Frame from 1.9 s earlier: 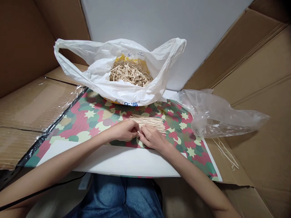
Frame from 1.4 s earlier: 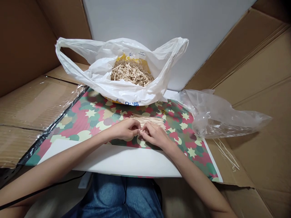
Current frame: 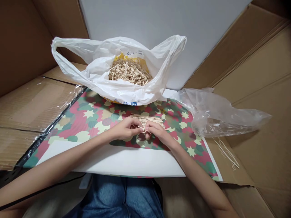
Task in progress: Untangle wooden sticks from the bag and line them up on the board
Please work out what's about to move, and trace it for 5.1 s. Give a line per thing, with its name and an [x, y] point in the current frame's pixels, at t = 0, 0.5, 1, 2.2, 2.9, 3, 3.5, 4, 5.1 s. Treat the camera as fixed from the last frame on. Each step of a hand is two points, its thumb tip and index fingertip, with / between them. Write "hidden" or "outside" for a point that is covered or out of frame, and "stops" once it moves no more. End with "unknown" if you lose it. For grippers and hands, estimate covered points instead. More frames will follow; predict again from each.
left hand: [145, 130]/[145, 134] [143, 128]/[141, 129] [145, 127]/[142, 129] [146, 126]/[142, 127] [145, 131]/[142, 129] [146, 131]/[142, 129] [143, 126]/[143, 126] [142, 122]/[139, 126] [144, 126]/[142, 128]
right hand: [146, 129]/[147, 133] [150, 123]/[149, 127] [146, 129]/[148, 131] [149, 127]/[150, 136] [145, 131]/[147, 136] [145, 130]/[148, 136] [146, 129]/[149, 134] [149, 129]/[154, 135] [150, 127]/[147, 132]

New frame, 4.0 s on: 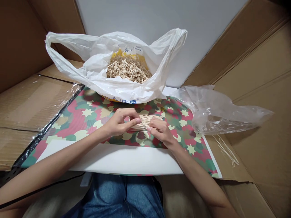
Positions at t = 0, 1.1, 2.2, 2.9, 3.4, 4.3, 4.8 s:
left hand: [141, 120]/[138, 124] [143, 124]/[141, 126] [146, 126]/[141, 126] [143, 127]/[141, 130] [140, 124]/[139, 127] [147, 123]/[143, 127] [146, 122]/[144, 125]
right hand: [148, 127]/[154, 133] [149, 125]/[147, 131] [146, 120]/[150, 128] [144, 126]/[148, 132] [154, 116]/[149, 123] [145, 126]/[147, 131] [144, 124]/[144, 129]

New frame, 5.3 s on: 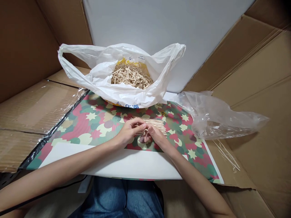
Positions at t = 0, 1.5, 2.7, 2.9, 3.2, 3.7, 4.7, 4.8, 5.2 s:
thin beige bendable stick: [145, 131] [143, 132] [146, 142] [146, 131] [146, 137] [146, 150] [149, 148] [148, 147] [149, 145]
left hand: [148, 126]/[147, 127] [144, 122]/[145, 129] [149, 135]/[146, 138] [146, 128]/[144, 130] [147, 131]/[144, 134] [150, 146]/[143, 151] [146, 145]/[134, 150] [146, 146]/[133, 149] [144, 141]/[134, 147]
right hand: [147, 127]/[141, 134] [147, 129]/[148, 137] [147, 141]/[150, 147] [148, 132]/[146, 139] [147, 141]/[151, 146] [147, 149]/[150, 159] [151, 146]/[156, 155] [151, 145]/[157, 154] [151, 143]/[156, 152]

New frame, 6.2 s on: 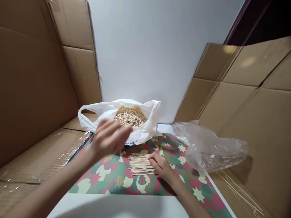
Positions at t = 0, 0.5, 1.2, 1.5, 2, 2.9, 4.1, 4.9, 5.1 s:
left hand: [126, 128]/[129, 123] [135, 153]/[135, 155] [140, 170]/[139, 173] [140, 163]/[138, 166] [144, 171]/[145, 166] [143, 164]/[142, 163] [144, 169]/[141, 167] [144, 165]/[143, 165] [143, 163]/[144, 164]
right hand: [151, 159]/[149, 162] [150, 157]/[152, 160] [149, 164]/[151, 168] [152, 162]/[152, 166] [148, 166]/[150, 171] [146, 167]/[147, 171] [145, 167]/[146, 173] stops

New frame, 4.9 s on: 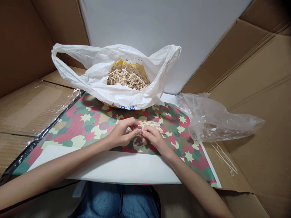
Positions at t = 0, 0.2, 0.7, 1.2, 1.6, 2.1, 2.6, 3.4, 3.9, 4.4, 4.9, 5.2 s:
thin beige bendable stick: [140, 128] [140, 126] [140, 132] [140, 126] [140, 126] [140, 127] [137, 127] [143, 130] [141, 133] [137, 137] [136, 138] [137, 135]
left hand: [142, 130]/[140, 130] [141, 129]/[142, 129] [141, 126]/[143, 123] [141, 126]/[140, 121] [141, 127]/[141, 125] [141, 127]/[139, 127] [138, 119]/[134, 123] [144, 133]/[143, 135] [144, 134]/[139, 135] [138, 138]/[133, 139] [135, 136]/[135, 139] [137, 133]/[136, 136]
right hand: [143, 132]/[144, 138] [141, 133]/[143, 139] [141, 132]/[141, 135] [144, 130]/[144, 133] [144, 131]/[141, 134] [143, 132]/[142, 134] [141, 136]/[143, 139] [144, 129]/[145, 133] [145, 133]/[145, 137] [139, 138]/[139, 141] [139, 140]/[137, 139] [139, 139]/[137, 136]

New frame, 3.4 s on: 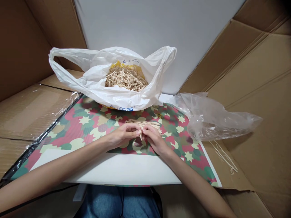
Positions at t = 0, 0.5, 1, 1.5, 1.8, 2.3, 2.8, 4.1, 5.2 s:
thin beige bendable stick: [141, 131] [140, 134] [136, 138] [135, 139] [136, 137] [137, 135] [138, 138] [140, 139] [142, 131]
left hand: [142, 134]/[142, 136] [143, 135]/[138, 136] [137, 140]/[132, 140] [134, 138]/[134, 140] [136, 134]/[135, 137] [137, 136]/[135, 138] [136, 138]/[133, 141] [139, 141]/[136, 144] [141, 132]/[139, 134]
right hand: [143, 130]/[144, 134] [144, 134]/[144, 138] [139, 139]/[138, 142] [138, 141]/[136, 140] [138, 140]/[136, 137] [138, 137]/[139, 137] [139, 140]/[141, 141] [141, 138]/[141, 142] [145, 130]/[145, 130]

